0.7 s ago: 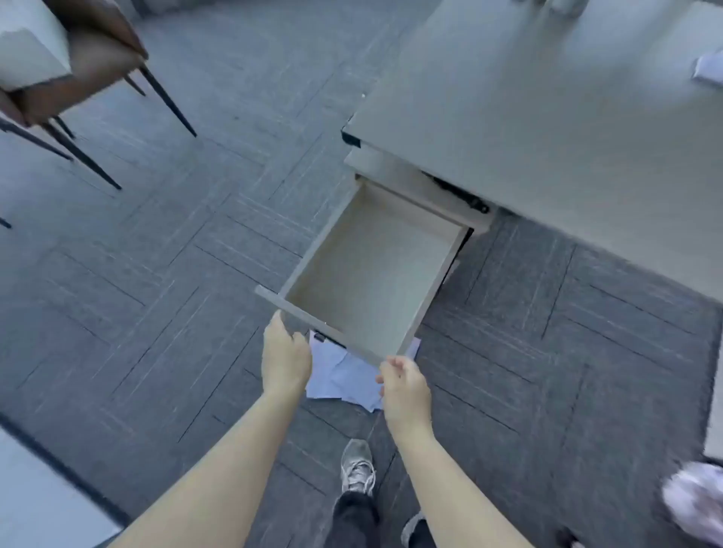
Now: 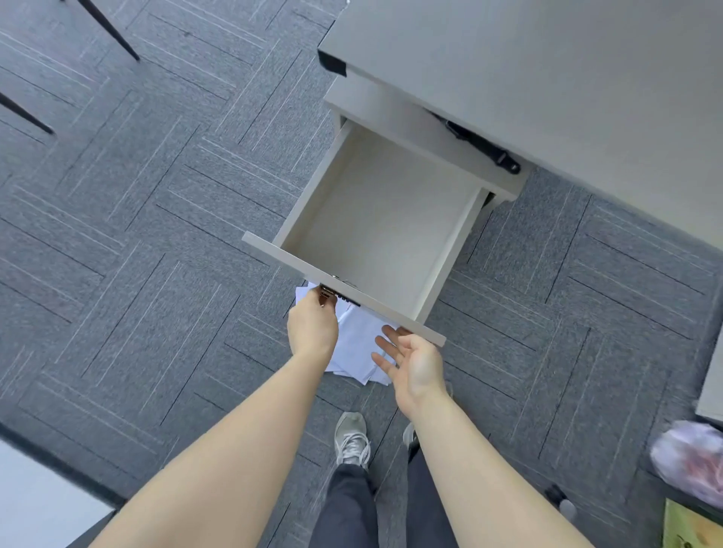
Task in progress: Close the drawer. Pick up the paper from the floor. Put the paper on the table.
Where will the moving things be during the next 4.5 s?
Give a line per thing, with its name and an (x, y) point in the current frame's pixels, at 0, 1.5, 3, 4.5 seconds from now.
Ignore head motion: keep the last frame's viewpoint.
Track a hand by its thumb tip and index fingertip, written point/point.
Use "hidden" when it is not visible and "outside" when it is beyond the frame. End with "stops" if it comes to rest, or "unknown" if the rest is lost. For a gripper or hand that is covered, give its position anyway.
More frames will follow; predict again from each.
light wooden drawer: (371, 234) (408, 170) hidden hidden
stack of white paper: (354, 337) (354, 337) (350, 329) outside
left hand: (328, 295)/(332, 300) (395, 172)/(391, 194) (331, 338)/(332, 329) outside
right hand: (398, 341)/(391, 330) (455, 209)/(454, 201) (364, 339)/(366, 334) outside

